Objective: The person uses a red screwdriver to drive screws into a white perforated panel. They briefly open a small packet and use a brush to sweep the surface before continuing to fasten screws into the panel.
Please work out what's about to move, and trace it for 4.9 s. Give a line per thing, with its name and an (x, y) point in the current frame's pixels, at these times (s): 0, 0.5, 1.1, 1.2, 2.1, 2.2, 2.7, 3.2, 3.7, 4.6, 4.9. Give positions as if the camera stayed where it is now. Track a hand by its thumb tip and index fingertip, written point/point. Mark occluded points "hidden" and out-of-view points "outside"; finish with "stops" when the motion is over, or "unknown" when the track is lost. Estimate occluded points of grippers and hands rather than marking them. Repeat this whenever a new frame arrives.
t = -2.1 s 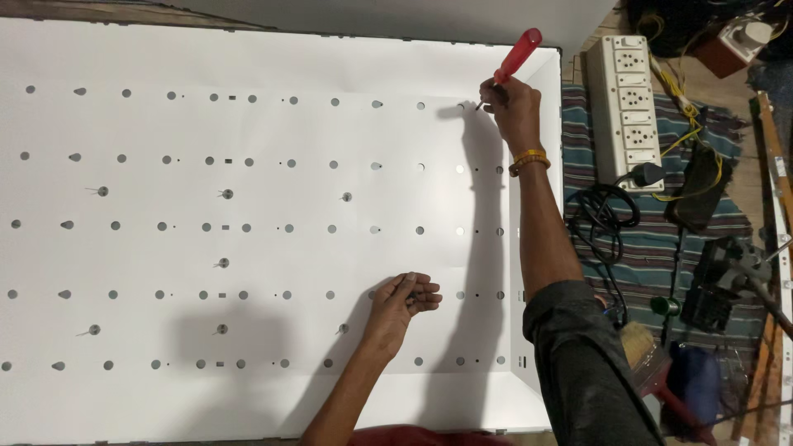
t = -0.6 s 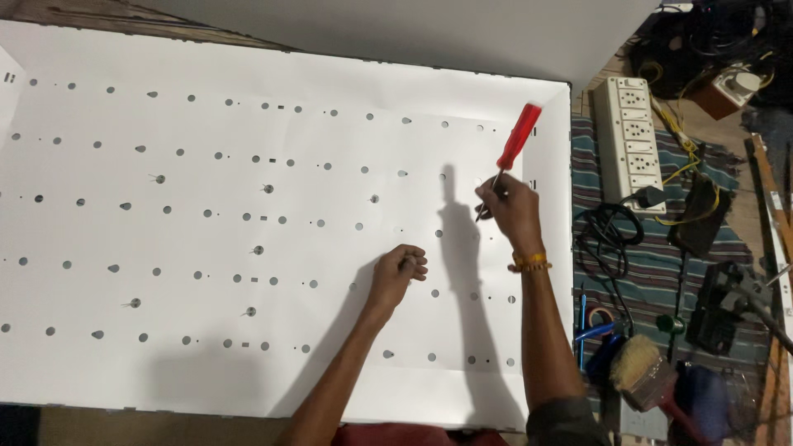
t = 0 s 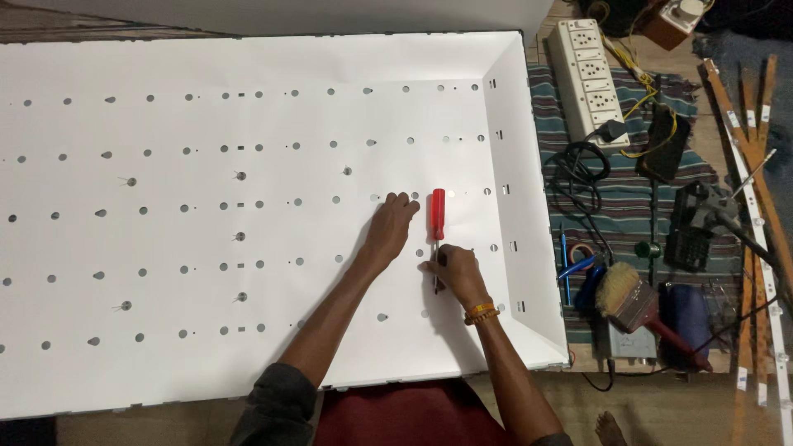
red-handled screwdriver: (437, 238) (432, 236) (423, 222) (424, 231) stops
blue, red and orange packet: hidden hidden hidden hidden hidden hidden hidden hidden (361, 334) (396, 354) (392, 357)
left hand: (403, 219)/(415, 210) (394, 209)/(407, 186) (336, 209)/(367, 186) (360, 263)/(371, 251) (319, 402)/(317, 398) (318, 426)/(324, 430) (363, 411)/(363, 408) (380, 360)/(383, 357) (355, 335)/(357, 335) (389, 342)/(387, 343) (390, 341)/(385, 345)
right hand: (422, 266)/(436, 271) (420, 254)/(437, 255) (398, 234)/(401, 208) (418, 258)/(414, 239) (448, 436)/(446, 431) outside (472, 443)/(471, 443) (480, 438)/(487, 443) (388, 340)/(395, 339) (403, 343)/(410, 346) (398, 339)/(406, 339)

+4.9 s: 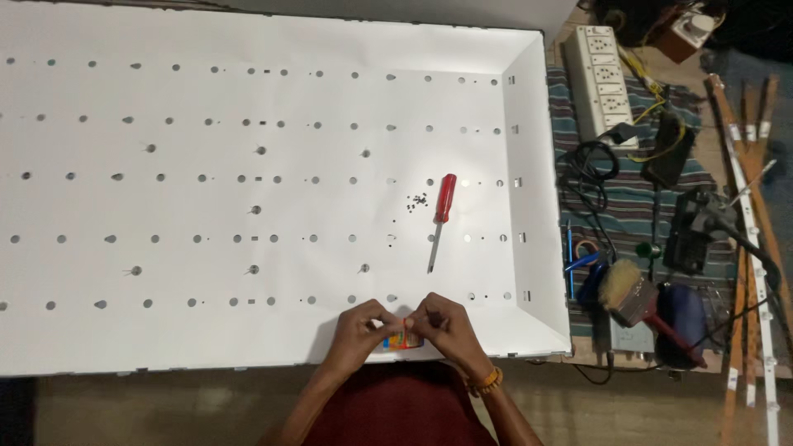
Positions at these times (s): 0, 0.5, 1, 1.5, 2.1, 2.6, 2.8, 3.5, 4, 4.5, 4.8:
blue, red and orange packet: (401, 338) (404, 313) (403, 330) (398, 347) (421, 326) (419, 301) (407, 279) (408, 275) (384, 263) (394, 266) (402, 257)
left hand: (400, 323)/(394, 328) (403, 302)/(403, 304) (393, 311)/(397, 316) (390, 302)/(403, 319) (417, 322)/(416, 331) (413, 296)/(423, 293) (405, 281)/(415, 274) (395, 278)/(402, 270) (380, 251)/(392, 248) (403, 264)/(407, 266) (407, 271)/(411, 270)
right hand: (409, 320)/(417, 321) (413, 305)/(414, 298) (400, 304)/(399, 298) (405, 321)/(405, 314) (420, 313)/(418, 314) (426, 277)/(421, 273) (425, 284)/(422, 277) (426, 283)/(423, 278) (402, 288)/(398, 276) (426, 252)/(417, 240) (415, 267)/(412, 261)

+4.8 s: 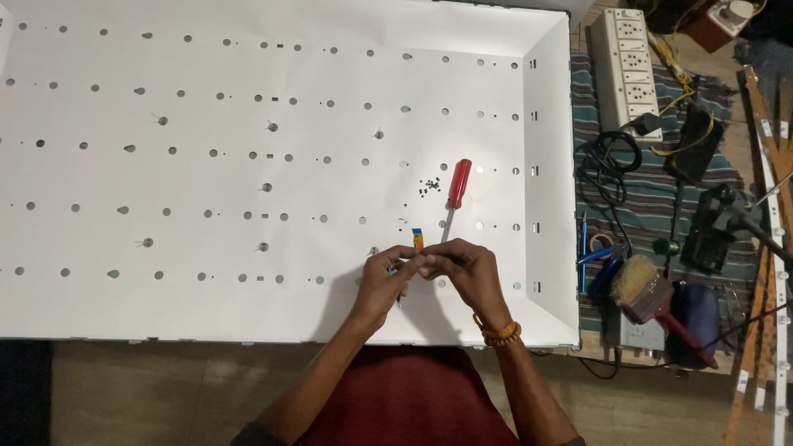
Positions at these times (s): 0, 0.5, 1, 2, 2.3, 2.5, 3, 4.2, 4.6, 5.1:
blue, red and orange packet: (416, 245) (417, 254) (402, 266) (401, 245) (413, 235) (418, 235) (400, 232) (427, 240) (418, 238) (418, 236)
small pink and yellow sachet: (426, 266) (428, 273) (414, 259) (424, 248) (430, 249) (428, 250) (430, 240) (427, 259) (415, 260) (416, 253)
left hand: (421, 260)/(424, 259) (419, 262)/(422, 269) (415, 254)/(418, 267) (408, 247)/(412, 239) (414, 250)/(420, 245) (417, 252)/(422, 246) (384, 219)/(408, 224) (412, 233)/(436, 244) (381, 224)/(427, 235) (367, 230)/(424, 227)
right hand: (429, 256)/(426, 250) (431, 262)/(427, 260) (451, 255)/(450, 254) (444, 252)/(439, 246) (445, 253)/(439, 246) (441, 256)/(436, 250) (441, 250)/(438, 244) (446, 253)/(441, 249) (433, 270)/(430, 263) (426, 264)/(429, 258)

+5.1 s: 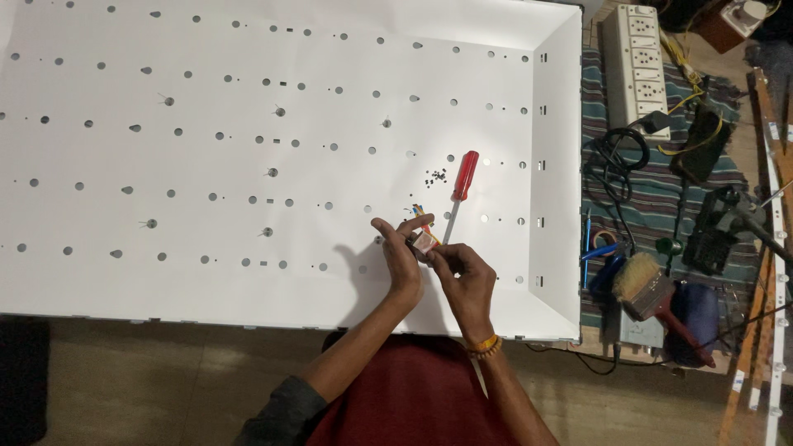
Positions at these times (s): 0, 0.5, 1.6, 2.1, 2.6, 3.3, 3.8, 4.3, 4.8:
blue, red and orange packet: (425, 227) (424, 226) (424, 248) (434, 254) (431, 258) (475, 257) (478, 245) (483, 231) (488, 215)
small pink and yellow sachet: (423, 244) (419, 246) (415, 236) (385, 225) (377, 238) (406, 276) (399, 263) (390, 249) (381, 232)
left hand: (374, 220)/(430, 219) (376, 215)/(433, 218) (402, 225)/(430, 234) (368, 207)/(389, 224) (372, 220)/(360, 241) (449, 277)/(453, 250) (554, 266)/(587, 234) (599, 215)/(645, 171) (441, 170)/(460, 140)
right hand: (432, 255)/(436, 249) (428, 266)/(429, 248) (433, 270)/(432, 259) (444, 260)/(442, 249) (447, 262)/(444, 251) (499, 268)/(499, 251) (766, 202)/(781, 175) outside (537, 165)/(533, 147)

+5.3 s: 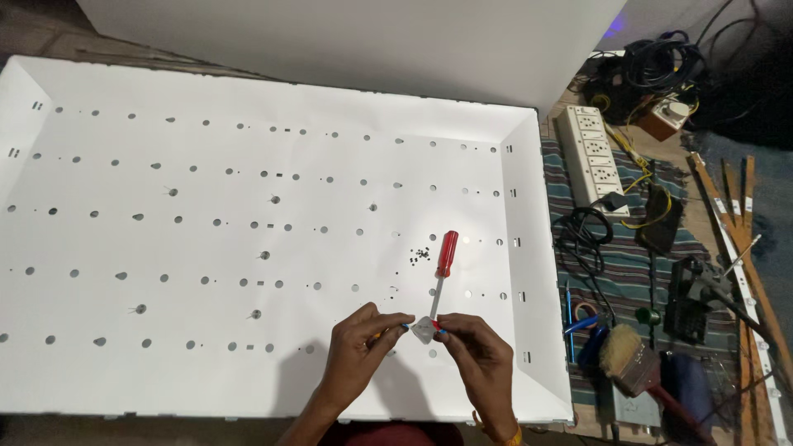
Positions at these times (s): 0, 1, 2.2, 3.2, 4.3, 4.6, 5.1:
wide paintbrush with maroon handle: (644, 375) (644, 375) (644, 375) (644, 375) (511, 362) (495, 338) (505, 342)
left hand: (401, 331)/(410, 316) (386, 444)/(393, 436) outside (320, 411)/(325, 403) (333, 398)/(335, 394) (381, 341)/(379, 335) (410, 285)/(410, 288)
right hand: (445, 335)/(440, 322) (395, 442)/(382, 427) (349, 407)/(344, 409) outside/(401, 427) (502, 359)/(499, 347) (483, 330)/(491, 326) (490, 338)/(500, 341)

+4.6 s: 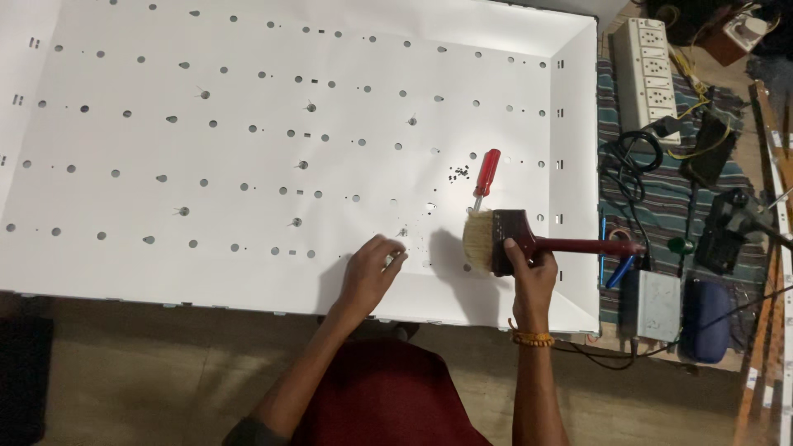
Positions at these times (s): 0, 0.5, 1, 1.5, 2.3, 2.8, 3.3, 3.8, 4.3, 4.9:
wide paintbrush with maroon handle: (523, 244) (532, 248) (435, 250) (519, 274) (486, 246) (327, 348) (323, 349) (414, 191) (540, 298) (425, 277)
left hand: (405, 257)/(403, 253) (429, 207)/(429, 210) (304, 212)/(300, 212) (320, 234)/(315, 237) (254, 254)/(254, 251) (180, 260)/(179, 261) (226, 256)/(225, 258) (289, 254)/(290, 254) (300, 256)/(300, 255) (222, 233)/(220, 234)
right hand: (508, 242)/(513, 240) (513, 251)/(521, 255) (435, 255)/(425, 231) (514, 293)/(509, 265) (480, 258)/(489, 229) (346, 369)/(325, 351) (339, 339)/(322, 326) (418, 209)/(405, 191) (535, 314)/(536, 292) (417, 285)/(411, 261)

